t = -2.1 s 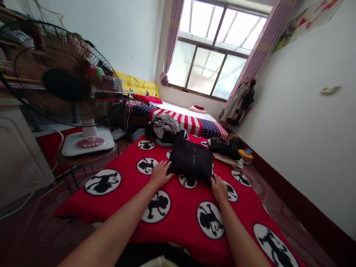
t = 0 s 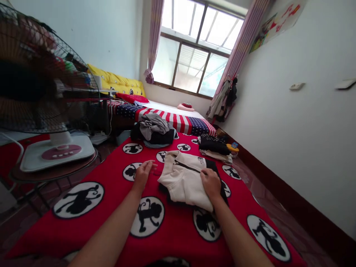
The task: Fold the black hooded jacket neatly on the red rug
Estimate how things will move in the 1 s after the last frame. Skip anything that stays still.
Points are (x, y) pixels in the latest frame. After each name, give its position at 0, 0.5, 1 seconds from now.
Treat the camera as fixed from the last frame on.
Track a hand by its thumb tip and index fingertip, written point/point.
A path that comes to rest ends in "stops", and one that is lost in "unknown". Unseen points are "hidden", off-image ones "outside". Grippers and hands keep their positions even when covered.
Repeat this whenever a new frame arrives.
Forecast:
left hand: (152, 162)/(155, 162) (175, 179)/(174, 175) (172, 181)/(167, 186)

